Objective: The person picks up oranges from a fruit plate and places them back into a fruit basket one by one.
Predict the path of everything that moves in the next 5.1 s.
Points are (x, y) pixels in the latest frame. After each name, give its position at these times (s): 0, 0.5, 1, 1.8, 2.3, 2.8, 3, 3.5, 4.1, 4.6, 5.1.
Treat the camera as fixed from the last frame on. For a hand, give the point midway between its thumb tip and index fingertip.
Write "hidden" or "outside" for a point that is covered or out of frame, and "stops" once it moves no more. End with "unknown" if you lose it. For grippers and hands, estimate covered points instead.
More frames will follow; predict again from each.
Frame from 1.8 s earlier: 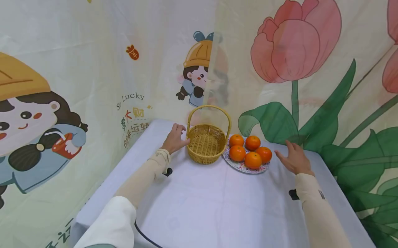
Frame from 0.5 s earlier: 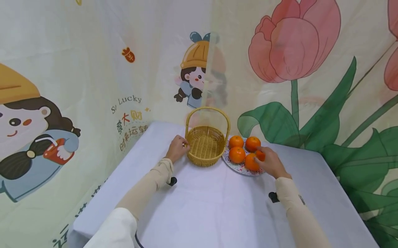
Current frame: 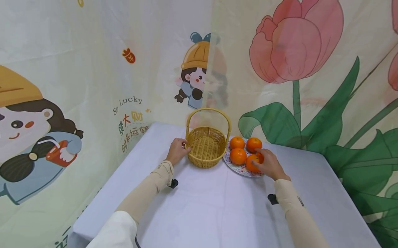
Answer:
orange: (253, 163) (254, 163) (253, 163) (254, 164) (255, 158) (242, 148) (232, 145) (211, 135) (203, 126) (200, 127) (201, 129)
right hand: (253, 157) (252, 159) (250, 162) (253, 162) (252, 157) (239, 147) (229, 143) (207, 133) (199, 125) (198, 127) (198, 129)

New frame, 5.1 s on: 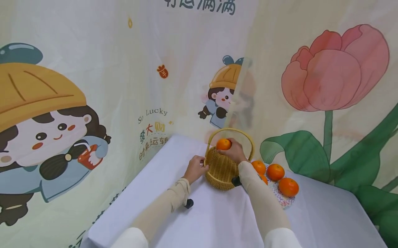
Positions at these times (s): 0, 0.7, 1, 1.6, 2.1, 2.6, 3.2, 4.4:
orange: (224, 145) (223, 150) (223, 154) (220, 157) stops
right hand: (221, 145) (221, 151) (221, 155) (218, 158) (219, 154) (221, 151) (253, 154) (293, 177)

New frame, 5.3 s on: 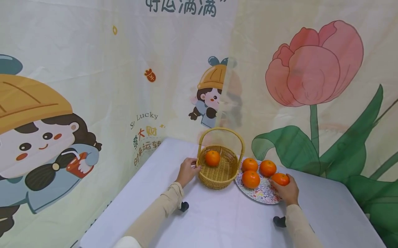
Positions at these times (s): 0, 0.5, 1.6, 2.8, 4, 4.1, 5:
orange: (280, 181) (281, 179) (256, 170) (214, 168) (210, 168) stops
right hand: (281, 179) (282, 178) (253, 167) (209, 167) (205, 167) stops

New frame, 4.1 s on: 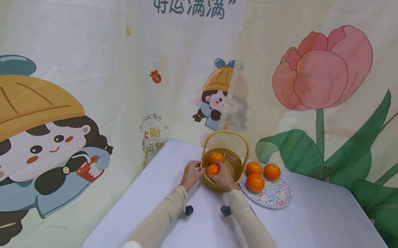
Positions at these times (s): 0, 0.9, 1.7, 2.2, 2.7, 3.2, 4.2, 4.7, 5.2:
right hand: (209, 170) (210, 172) (238, 163) (259, 166) (258, 175) (256, 178) (255, 181) (258, 180) (255, 177)

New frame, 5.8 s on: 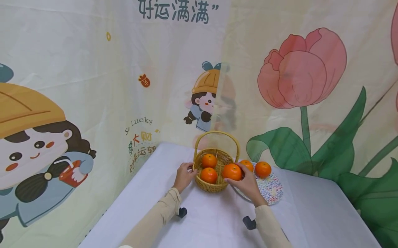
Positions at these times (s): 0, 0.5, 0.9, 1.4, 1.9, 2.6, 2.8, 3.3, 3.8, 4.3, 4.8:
orange: (233, 173) (221, 166) (217, 161) (220, 160) (221, 161) (220, 165) (220, 166) (221, 166) (222, 170) stops
right hand: (229, 171) (217, 165) (214, 160) (217, 158) (218, 160) (218, 163) (218, 163) (218, 162) (226, 160) (244, 159) (261, 160)

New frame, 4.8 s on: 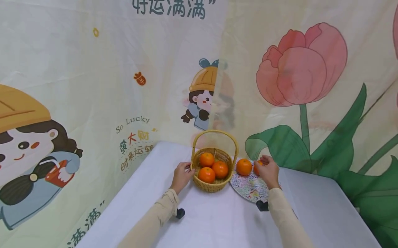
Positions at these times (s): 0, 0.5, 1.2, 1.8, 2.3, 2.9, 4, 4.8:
orange: (260, 168) (262, 169) (262, 168) (262, 169) (263, 169) (269, 173) (226, 171) (213, 162)
right hand: (259, 159) (266, 168) (265, 169) (263, 169) (263, 169) (270, 172) (225, 171) (210, 161)

